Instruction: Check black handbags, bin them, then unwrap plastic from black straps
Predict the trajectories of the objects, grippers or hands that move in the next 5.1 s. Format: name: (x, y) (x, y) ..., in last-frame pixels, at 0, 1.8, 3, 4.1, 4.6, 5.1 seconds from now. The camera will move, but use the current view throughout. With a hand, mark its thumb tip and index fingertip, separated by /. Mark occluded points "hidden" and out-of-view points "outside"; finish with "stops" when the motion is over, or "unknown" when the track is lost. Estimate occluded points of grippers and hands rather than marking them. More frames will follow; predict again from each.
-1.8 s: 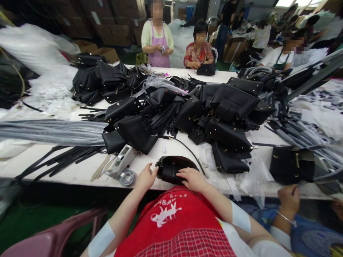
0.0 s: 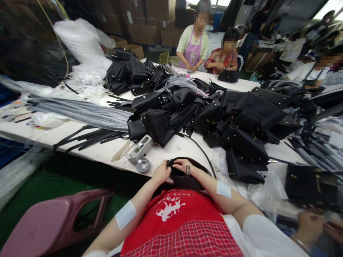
black leather handbag: (185, 178) hidden (193, 174) hidden hidden (198, 170)
left hand: (169, 167)/(169, 163) (168, 149)/(166, 146) (186, 164)/(187, 163) unknown
right hand: (173, 166)/(172, 166) (156, 149)/(153, 147) (189, 171)/(187, 174) unknown

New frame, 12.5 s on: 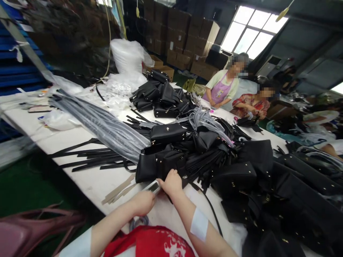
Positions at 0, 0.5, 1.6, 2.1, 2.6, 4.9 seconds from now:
black leather handbag: (170, 164) (188, 177) outside outside hidden (179, 249)
roll of clear tape: (138, 223) (138, 223) (144, 221) (194, 248) hidden hidden
left hand: (154, 199)/(153, 205) (148, 176)/(149, 179) (144, 223)/(132, 232) (194, 243)/(183, 248) outside outside/(198, 256)
right hand: (159, 179)/(170, 173) (189, 175)/(192, 177) outside unknown

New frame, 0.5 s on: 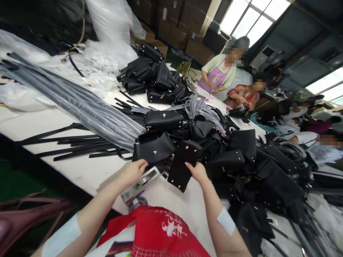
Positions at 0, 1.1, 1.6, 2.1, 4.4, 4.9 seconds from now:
black leather handbag: (185, 164) outside outside outside (181, 228) (189, 236)
roll of clear tape: (138, 205) (142, 205) (189, 222) hidden hidden hidden
left hand: (146, 166)/(148, 168) (142, 207)/(131, 216) (190, 219)/(180, 223) outside (197, 237)/(199, 232) (192, 222)/(195, 227)
right hand: (187, 163)/(189, 165) outside unknown

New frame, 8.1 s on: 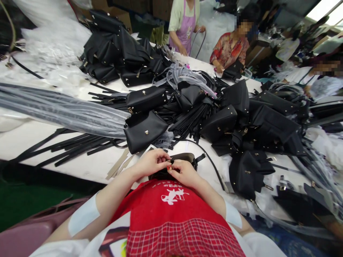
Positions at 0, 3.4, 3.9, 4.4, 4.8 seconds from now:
black leather handbag: (176, 166) hidden hidden hidden (169, 171)
left hand: (170, 163)/(170, 161) (133, 148)/(134, 148) (134, 150)/(131, 146) (138, 149)/(136, 148) (137, 149)/(136, 148)

